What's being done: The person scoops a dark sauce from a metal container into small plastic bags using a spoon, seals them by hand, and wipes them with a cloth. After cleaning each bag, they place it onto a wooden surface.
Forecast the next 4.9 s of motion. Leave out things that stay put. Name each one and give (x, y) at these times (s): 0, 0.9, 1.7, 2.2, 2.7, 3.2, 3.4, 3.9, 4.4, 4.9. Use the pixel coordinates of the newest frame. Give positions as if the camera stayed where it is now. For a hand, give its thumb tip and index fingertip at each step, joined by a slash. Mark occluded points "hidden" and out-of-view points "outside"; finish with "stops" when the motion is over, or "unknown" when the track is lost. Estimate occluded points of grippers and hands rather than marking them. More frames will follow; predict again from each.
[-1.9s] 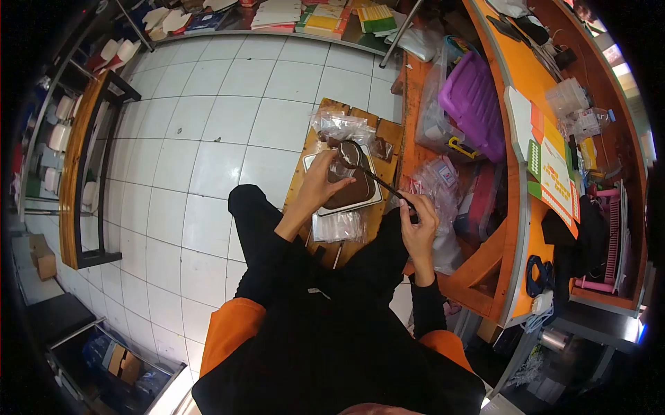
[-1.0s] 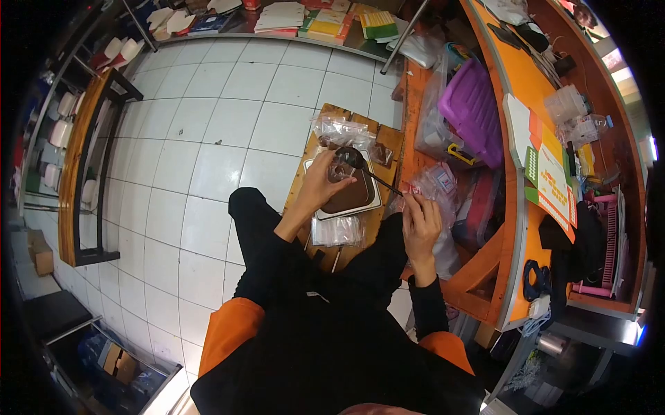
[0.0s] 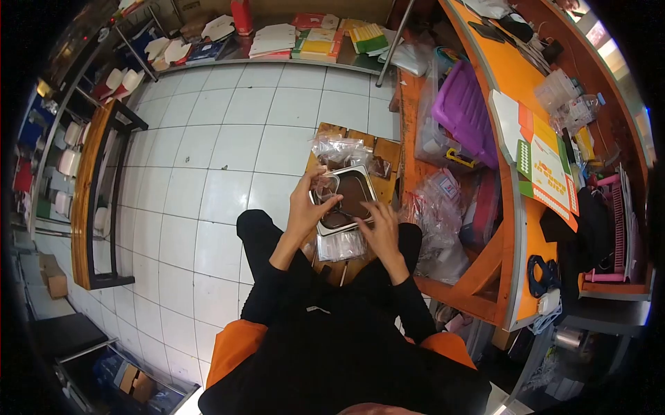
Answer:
small clear plastic bag: (325, 189) (348, 209) (344, 198) (374, 158) (373, 157) (373, 157) (373, 157) (373, 157) hidden hidden
small clear plastic bag: hidden hidden hidden hidden (336, 245) (341, 243) (345, 238) (344, 237) (349, 211) (351, 215)
left hand: (340, 198)/(324, 171) (343, 203)/(344, 199) (330, 185)/(328, 184) (312, 201)/(314, 199) (308, 207)/(307, 209) (336, 234)/(334, 218) (342, 239)/(342, 230) (348, 231)/(339, 235) (345, 224)/(340, 208) (355, 230)/(365, 199)
right hand: (363, 215)/(366, 204) (353, 207)/(358, 201) (361, 203)/(367, 195) (385, 158)/(386, 154) (340, 248)/(344, 245) (352, 243)/(354, 242) (355, 239)/(358, 235) (345, 242)/(347, 235) (362, 214)/(367, 214) (352, 231)/(350, 210)

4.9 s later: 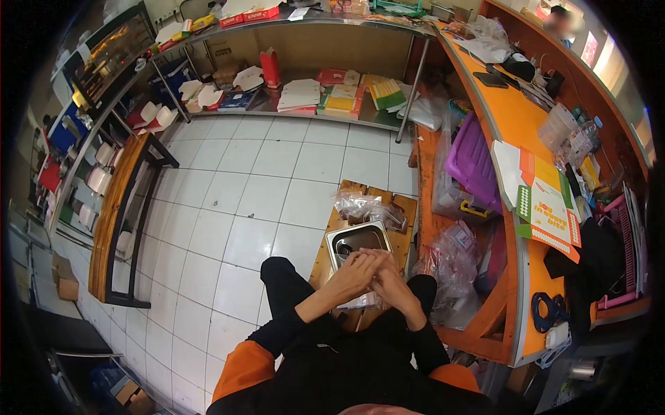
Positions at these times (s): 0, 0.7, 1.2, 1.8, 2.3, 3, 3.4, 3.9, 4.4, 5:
black long-handled ladle: hidden (367, 262) (383, 248) (378, 261) (400, 265) (390, 272) (390, 269) (392, 257) (389, 255) (379, 250)
small clear plastic bag: (366, 265) (327, 252) (327, 239) (330, 241) (335, 239) (339, 240) (326, 242) (323, 235) (345, 242) (357, 246)
left hand: (370, 278)/(379, 251) (335, 251)/(330, 244) (319, 223)/(335, 237) (320, 223)/(339, 234) (325, 223)/(344, 236) (330, 225)/(346, 234) (316, 225)/(337, 235) (331, 244)/(325, 222) (354, 249)/(345, 226) (368, 254)/(356, 234)
right hand: (367, 279)/(365, 260) (389, 265)/(397, 248) (398, 258)/(395, 252) (395, 276)/(394, 269) (417, 280)/(417, 271) (406, 289)/(407, 283) (403, 283)/(403, 278) (409, 273)/(409, 266) (414, 273)/(412, 265) (412, 270)/(410, 260)

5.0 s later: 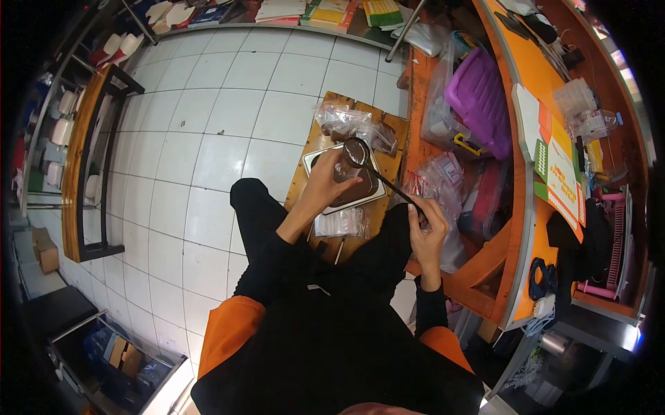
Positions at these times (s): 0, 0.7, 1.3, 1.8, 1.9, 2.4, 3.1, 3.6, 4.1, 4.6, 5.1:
black long-handled ladle: (386, 182) (384, 177) (384, 174) (362, 195) (363, 189) stops
small clear plastic bag: (346, 169) (344, 164) (342, 162) (340, 175) (350, 179) (376, 202) (376, 202) (358, 193) (357, 191) (377, 128) (373, 124)
left hand: (359, 180)/(346, 155) (358, 175)/(343, 144) (354, 174)/(341, 143) (349, 189)/(334, 156) (359, 193)/(343, 161) (356, 193)/(358, 186) (359, 196)/(361, 191) (340, 183)/(341, 182) (333, 174)/(331, 174) (307, 172)/(301, 158) (312, 178)/(311, 167)
right hand: (413, 206)/(412, 194) (418, 203)/(415, 190) (406, 202)/(406, 190) (377, 208)/(381, 199) (369, 203)/(377, 189) (373, 202)/(379, 192) (369, 200)/(375, 195) (363, 202)/(370, 199) (365, 201)/(374, 195) (387, 132)/(389, 131) (344, 224)/(350, 217)

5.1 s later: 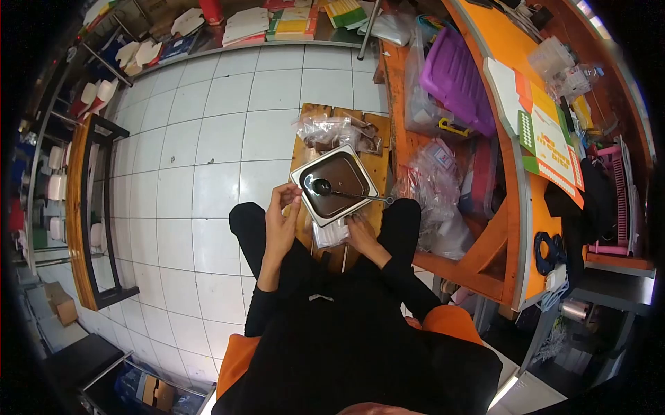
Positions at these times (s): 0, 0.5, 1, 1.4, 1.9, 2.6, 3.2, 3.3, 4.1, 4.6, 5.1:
small clear plastic bag: (332, 232) (336, 230) (339, 234) (332, 207) (323, 216) (329, 203) (324, 219) (323, 216) (353, 188) (338, 204) (315, 215)
left hand: (298, 197)/(295, 186) (315, 203)/(313, 196) (328, 217)/(325, 203) (330, 221)/(332, 223) (327, 221)/(326, 231) (321, 204)/(329, 199) (323, 216)/(319, 218) (326, 217)/(321, 215) (346, 211)/(345, 175) (344, 227)/(342, 194) (325, 224)/(315, 197)
right hand: (342, 231)/(347, 223) (347, 231)/(352, 227) (355, 233)/(353, 227) (347, 208)/(345, 206) (329, 235)/(328, 203) (342, 200)/(338, 187) (325, 227)/(323, 217) (327, 223)/(328, 216) (345, 212)/(344, 200) (343, 216)/(335, 201) (356, 210)/(356, 199)

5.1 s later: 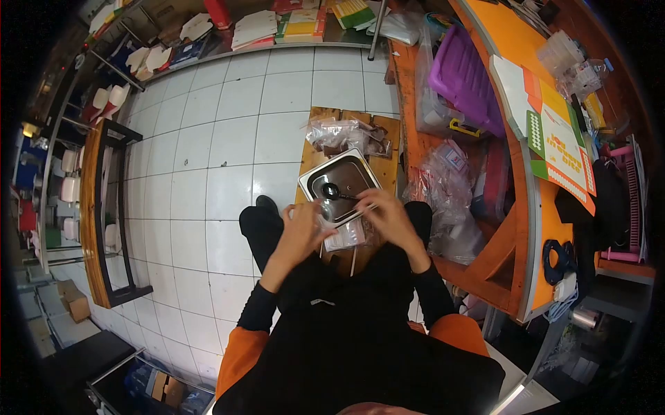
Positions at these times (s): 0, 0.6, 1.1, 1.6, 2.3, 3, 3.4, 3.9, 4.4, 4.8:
black long-handled ladle: (355, 198) (368, 180) (368, 209) (389, 194) (391, 212) (381, 203) (378, 195) (380, 194) (376, 191) (375, 188)
square metal sauce container: (341, 188) (343, 190) (345, 189) (349, 191) (354, 193) (344, 189) stops
small clear plastic bag: (320, 220) (298, 185) (303, 181) (306, 179) (316, 177) (299, 182) (298, 185) (324, 184) (337, 185) (333, 184)
left hand: (330, 229)/(321, 203) (284, 170)/(308, 176) (288, 168)/(313, 174) (293, 168)/(318, 175) (301, 166)/(324, 174) (285, 169)/(306, 171) (313, 195)/(300, 169) (340, 195)/(325, 168) (350, 195)/(332, 170) (350, 193)/(330, 167)
right hand: (361, 215)/(361, 205) (385, 188)/(383, 180) (371, 214)/(372, 210) (411, 209)/(412, 203) (405, 220)/(405, 217) (397, 214)/(398, 210) (401, 209)/(401, 203) (404, 211)/(404, 205) (403, 211)/(403, 203) (411, 209)/(407, 200)

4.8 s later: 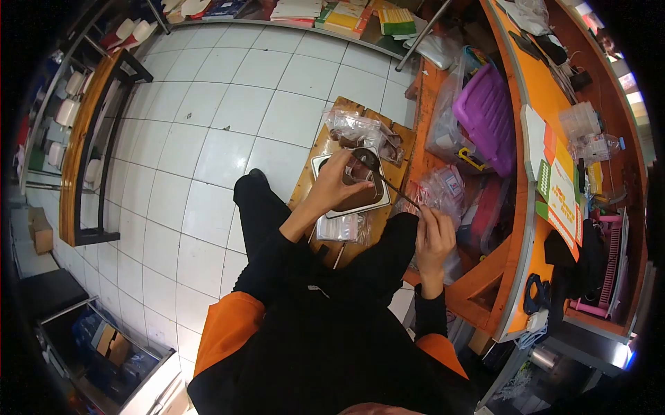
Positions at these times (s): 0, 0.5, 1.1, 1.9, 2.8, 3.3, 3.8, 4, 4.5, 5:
black long-handled ladle: (394, 188) (391, 190) (378, 202) hidden (367, 193) stops
small clear plastic bag: (356, 172) (354, 171) (339, 172) (364, 190) (362, 185) (382, 157) (366, 129) (370, 125) stops
left hand: (370, 185)/(359, 155) (369, 185)/(359, 152) (355, 185)/(346, 155) (357, 185)/(359, 178) (357, 172)/(356, 170) (378, 141)/(375, 141) (363, 129)/(360, 124) (377, 143)/(374, 134) (388, 152)/(386, 144) (387, 153)/(385, 145)
right hand: (425, 215)/(426, 205) (421, 217)/(420, 206) (398, 217)/(400, 211) (375, 198)/(379, 188) (386, 199)/(390, 198) (411, 171)/(411, 168) (413, 245)/(417, 245) (410, 249)/(414, 250) (410, 253)/(413, 254) (410, 254)/(413, 256)

